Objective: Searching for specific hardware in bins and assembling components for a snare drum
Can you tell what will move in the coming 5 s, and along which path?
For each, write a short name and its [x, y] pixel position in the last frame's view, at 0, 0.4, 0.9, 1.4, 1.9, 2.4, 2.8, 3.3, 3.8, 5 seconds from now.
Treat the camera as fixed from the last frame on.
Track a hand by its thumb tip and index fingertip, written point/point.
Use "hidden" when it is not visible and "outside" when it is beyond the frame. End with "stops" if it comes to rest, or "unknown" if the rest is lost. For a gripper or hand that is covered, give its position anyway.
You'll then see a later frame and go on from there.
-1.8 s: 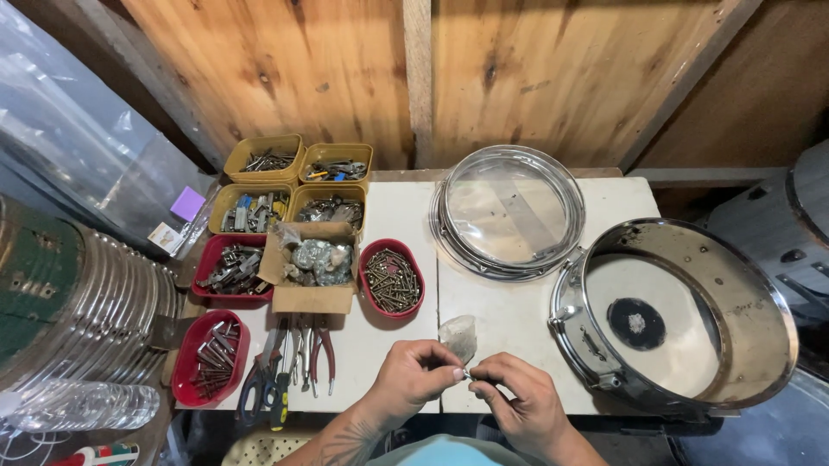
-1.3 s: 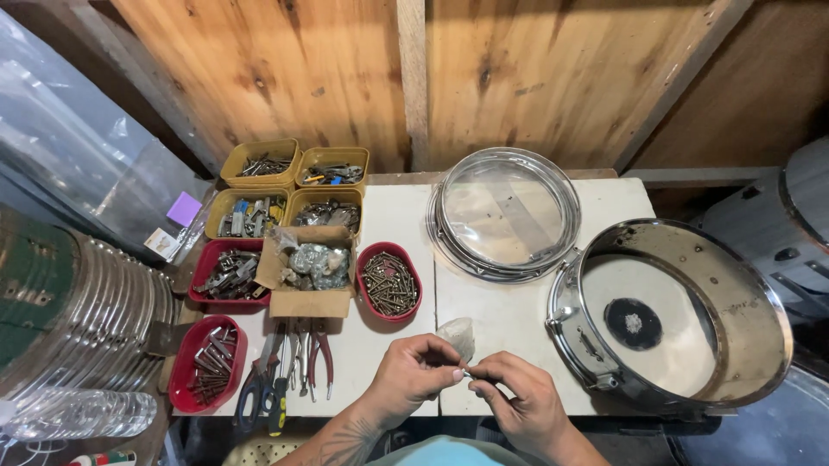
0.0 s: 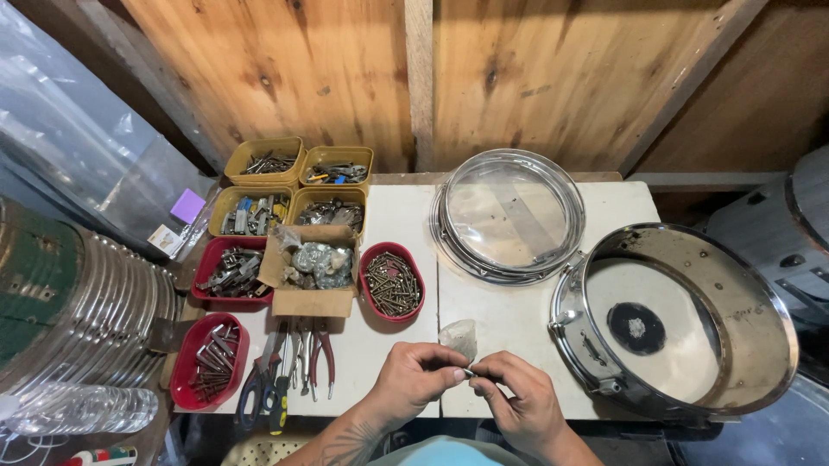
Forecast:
small silver screw: [470, 373] [469, 375] [469, 377] [466, 377] [465, 374] [462, 366] [485, 371] [510, 397] [538, 389] [531, 380]
left hand: [465, 374]/[467, 364] [464, 374]/[468, 367] [461, 375]/[469, 368] [457, 368]/[459, 386] [459, 367]/[464, 375] [455, 354]/[460, 355] [407, 361]/[406, 361] [385, 368]/[391, 363] [511, 370]/[511, 367] [523, 379]/[524, 371]
right hand: [475, 381]/[472, 371] [473, 383]/[470, 372] [473, 384]/[471, 371] [471, 382]/[464, 369] [471, 381]/[465, 368] [468, 373]/[463, 358] [485, 374]/[486, 368] [508, 404]/[510, 402] [537, 399]/[541, 398] [533, 387]/[537, 387]

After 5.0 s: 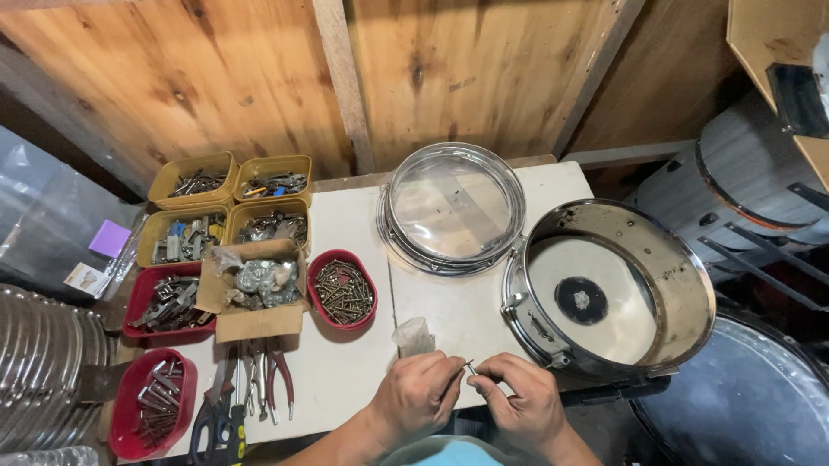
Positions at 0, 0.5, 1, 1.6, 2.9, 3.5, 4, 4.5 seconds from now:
small plastic bag of hardware: [413, 337] [413, 337] [413, 337] [413, 337] [415, 345] [424, 345] [447, 366] [459, 402]
small silver screw: [471, 370] [452, 372] [456, 378] [453, 379] hidden hidden hidden hidden
small metal lug nut: [466, 364] [442, 353] [362, 379] [356, 374] hidden hidden [352, 375] [352, 375]
left hand: [462, 370]/[462, 363] [436, 360]/[440, 353] [359, 382]/[361, 388] [345, 369]/[349, 368] [361, 362]/[356, 367] [416, 356]/[400, 328] [436, 355]/[442, 353] [453, 380]/[463, 344]
right hand: [473, 377]/[478, 376] [452, 379]/[458, 377] [455, 382]/[459, 380] [454, 382]/[457, 379] [433, 335]/[433, 330] [444, 342]/[438, 327] [434, 378]/[443, 328] [431, 363]/[443, 376]

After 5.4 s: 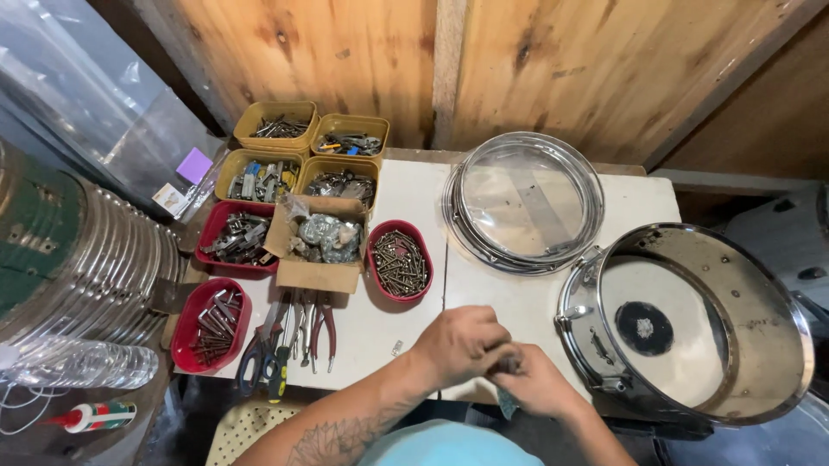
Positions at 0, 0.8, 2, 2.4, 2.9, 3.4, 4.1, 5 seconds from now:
small plastic bag of hardware: [506, 392] [519, 404] [476, 368] [469, 380] [481, 361] [486, 360] [543, 323] [509, 381]
left hand: [515, 346]/[502, 348] [468, 369]/[465, 369] [476, 338]/[476, 347] [471, 348]/[477, 352] [479, 316]/[473, 317] [480, 339]/[485, 330] [525, 321]/[562, 294] [494, 333]/[474, 342]
right hand: [491, 378]/[482, 372] [499, 373]/[517, 389] [482, 368]/[484, 358] [484, 360]/[483, 370] [493, 357]/[490, 347] [503, 357]/[493, 350] [530, 334]/[540, 348] [510, 355]/[502, 351]

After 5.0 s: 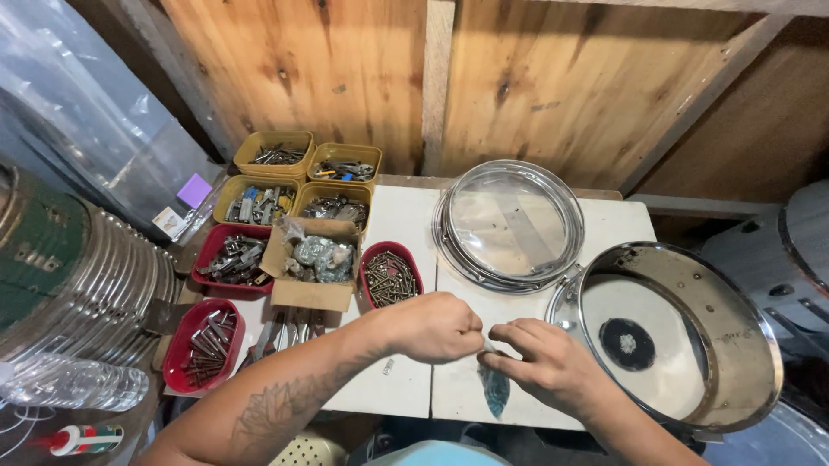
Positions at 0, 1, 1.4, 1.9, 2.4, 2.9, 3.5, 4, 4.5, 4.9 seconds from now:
small plastic bag of hardware: [494, 382] [461, 386] [466, 381] [472, 384] [483, 389] [479, 389] [483, 364] [478, 369] stops
left hand: [479, 338]/[462, 349] [462, 367]/[458, 378] [472, 354]/[467, 365] [481, 355]/[481, 370] [480, 365]/[482, 362] [471, 372]/[484, 366] [490, 368]/[490, 357] [487, 327]/[485, 329] [479, 336]/[475, 338] [480, 351]/[482, 349]
right hand: [494, 358]/[487, 355] [471, 389]/[467, 386] [473, 380]/[469, 371] [480, 382]/[484, 381] [491, 362]/[497, 349] [492, 365]/[502, 354] [503, 381]/[501, 370] [490, 359]/[478, 354] [494, 362]/[503, 362] [486, 353]/[490, 361]

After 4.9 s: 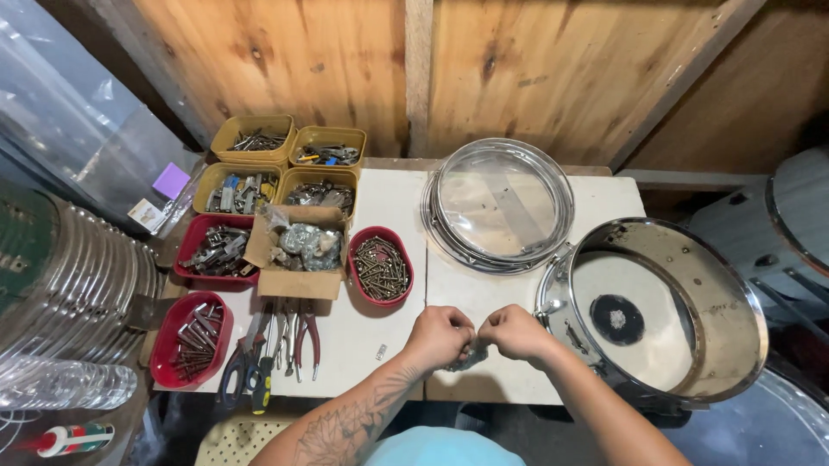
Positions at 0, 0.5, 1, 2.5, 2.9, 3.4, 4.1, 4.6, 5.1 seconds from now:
small plastic bag of hardware: [470, 353] [480, 357] [475, 357] [468, 331] [468, 329] [468, 355] [462, 340] stops
left hand: [471, 335]/[473, 333] [463, 352]/[483, 352] [476, 361]/[470, 355] [468, 330]/[464, 334] [466, 331]/[465, 331] [470, 345]/[479, 338] [459, 343]/[461, 337] [463, 340]/[467, 329] [468, 348]/[465, 324]
right hand: [477, 337]/[481, 344] [490, 345]/[492, 356] [481, 348]/[476, 353] [482, 322]/[471, 325] [475, 331]/[466, 316] [475, 333]/[478, 340] [474, 329]/[471, 339] [479, 330]/[477, 339] [480, 331]/[480, 340]

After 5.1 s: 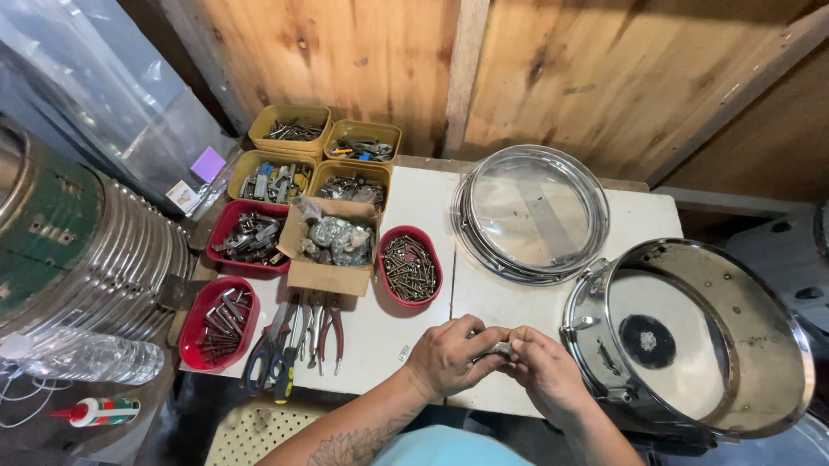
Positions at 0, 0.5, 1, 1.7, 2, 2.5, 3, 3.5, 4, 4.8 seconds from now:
small plastic bag of hardware: [500, 349] [477, 341] [334, 241] [345, 233] [351, 241] stops
red oval tub of screws: [409, 265] [409, 265] [409, 265] [409, 265] [409, 265] [410, 261] [411, 267] [413, 271] [416, 284] [413, 287]
left hand: [504, 358]/[503, 333] [477, 349]/[477, 326] [335, 249]/[337, 233] [347, 229]/[348, 239] [342, 225]/[339, 226] [434, 300]/[435, 283] [439, 306]/[420, 281] [446, 297]/[432, 262] [448, 311]/[425, 262] [436, 307]/[422, 273]
right hand: [513, 341]/[513, 350] [499, 334]/[489, 342] [648, 339]/[656, 335] [641, 344]/[646, 357] [639, 346]/[647, 358] [633, 345]/[638, 360] stops

